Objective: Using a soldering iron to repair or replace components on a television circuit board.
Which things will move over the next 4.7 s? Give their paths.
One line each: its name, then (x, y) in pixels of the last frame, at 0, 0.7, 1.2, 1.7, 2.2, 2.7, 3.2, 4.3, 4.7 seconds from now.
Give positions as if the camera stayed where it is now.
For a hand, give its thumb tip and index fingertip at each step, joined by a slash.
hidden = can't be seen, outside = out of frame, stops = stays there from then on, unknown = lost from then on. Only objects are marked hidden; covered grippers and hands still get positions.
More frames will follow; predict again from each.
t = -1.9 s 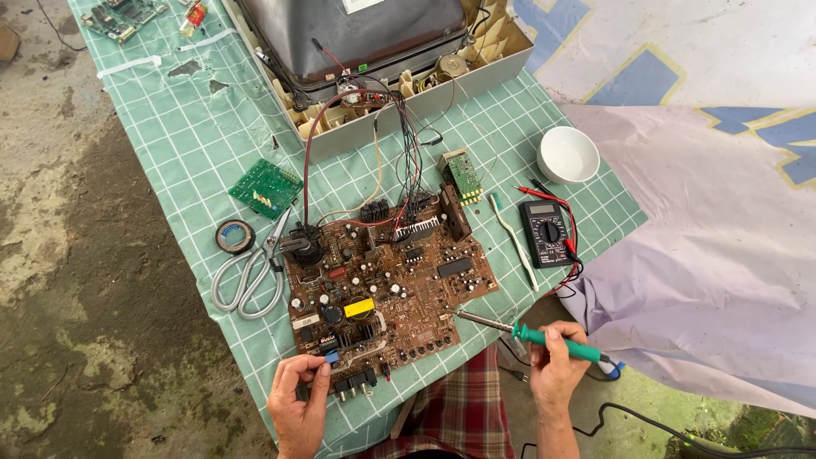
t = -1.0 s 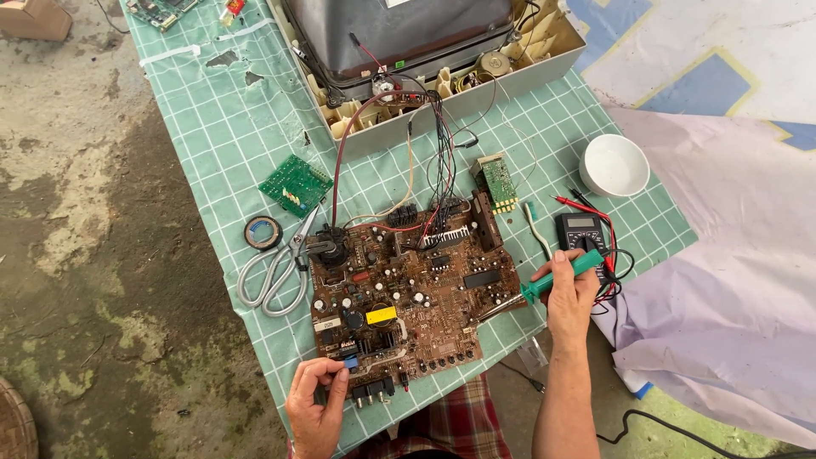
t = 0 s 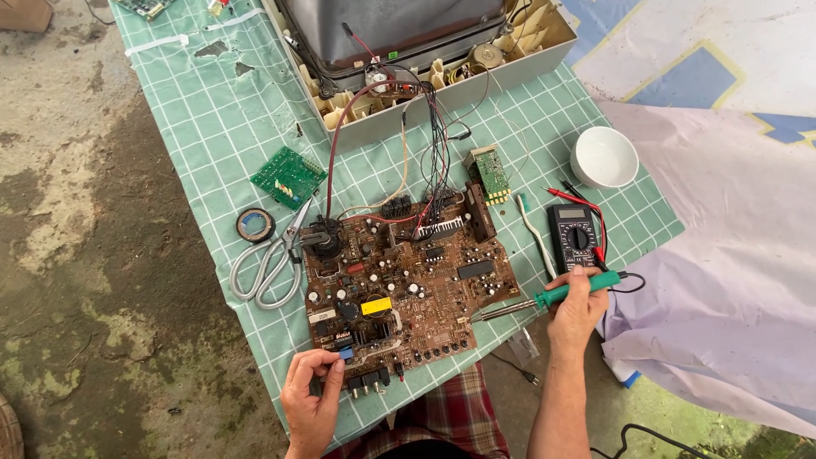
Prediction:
green-handled soldering iron: (548, 298) (540, 320) (535, 333) (534, 354) (503, 421) (541, 402) (556, 403) (547, 368) (548, 364)
right hand: (574, 269)/(570, 278) (570, 295)/(563, 303) (567, 315)/(560, 319) (565, 340)/(561, 346) (509, 432)/(516, 443) (569, 398)/(558, 406) (586, 402)/(575, 409) (580, 356)/(568, 371) (582, 353)/(569, 369)

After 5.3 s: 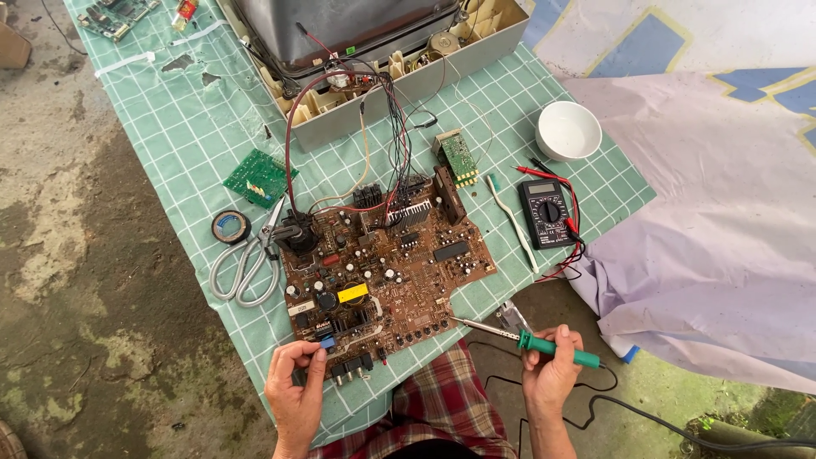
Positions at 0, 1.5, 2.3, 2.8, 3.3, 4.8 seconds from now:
green-handled soldering iron: (530, 342) (525, 361) (524, 357) (523, 363) (503, 382) (500, 391)
right hand: (562, 329)/(553, 346) (551, 349)/(544, 362) (551, 347)/(543, 359) (548, 354)/(541, 364) (524, 382)/(517, 389) (520, 392)/(516, 396)

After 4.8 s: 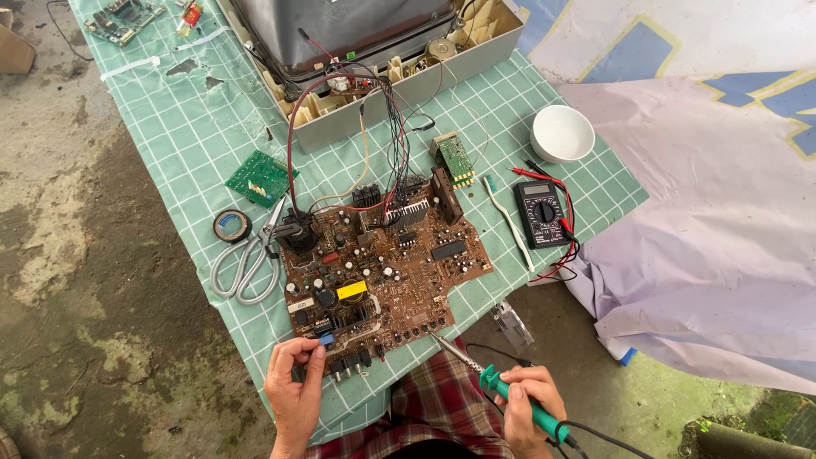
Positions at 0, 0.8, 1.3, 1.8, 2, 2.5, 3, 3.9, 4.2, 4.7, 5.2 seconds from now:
green-handled soldering iron: (497, 385) (475, 393) (500, 377) (506, 358) (511, 350) (514, 343) (515, 331) (488, 276) (475, 278) (472, 278) (472, 287)
right hand: (517, 386)/(513, 391) (482, 403)/(483, 402) (518, 376)/(513, 383) (530, 347)/(523, 359) (536, 338)/(530, 349) (537, 327)/(534, 341) (541, 310)/(536, 327) (494, 239)/(499, 260) (481, 243)/(487, 264) (477, 242)/(483, 262) (487, 254)/(493, 274)

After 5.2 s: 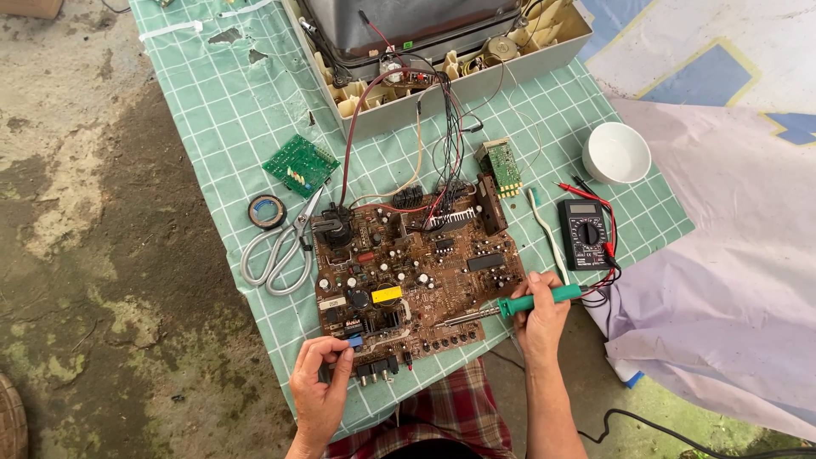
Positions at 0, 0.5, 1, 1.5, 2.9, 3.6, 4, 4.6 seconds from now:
green-handled soldering iron: (511, 306) (512, 313) (512, 322) (513, 329) (527, 326) (531, 323) (528, 320) (508, 320)
right hand: (532, 274)/(535, 295) (533, 285)/(532, 301) (534, 296)/(531, 310) (533, 302)/(531, 316) (553, 309)/(547, 321) (558, 305)/(554, 318) (556, 301)/(552, 313) (537, 302)/(533, 313)

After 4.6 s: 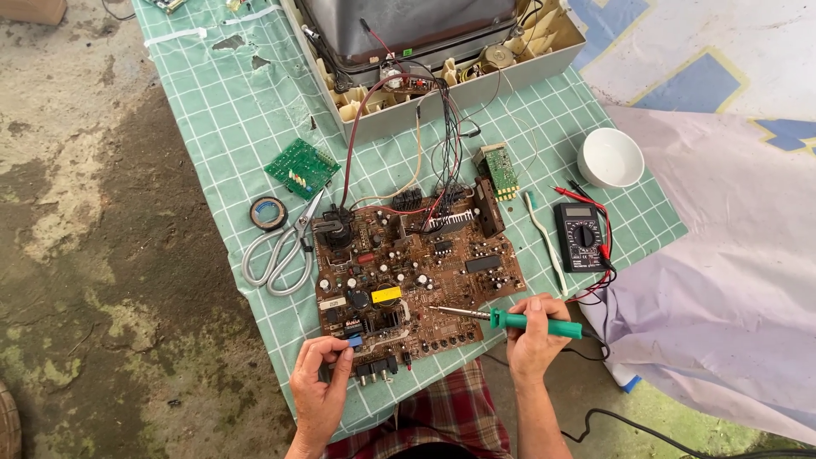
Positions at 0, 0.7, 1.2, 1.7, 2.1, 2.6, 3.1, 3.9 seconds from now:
green-handled soldering iron: (506, 320) (516, 322) (514, 322) (516, 318) (523, 332) (508, 341) (503, 335) (501, 328)
right hand: (535, 302)/(531, 312) (545, 306)/(540, 317) (545, 309)/(538, 321) (549, 306)/(542, 317) (554, 319)/(547, 329) (534, 328)/(529, 337) (531, 324)/(526, 333) (531, 315)/(524, 326)

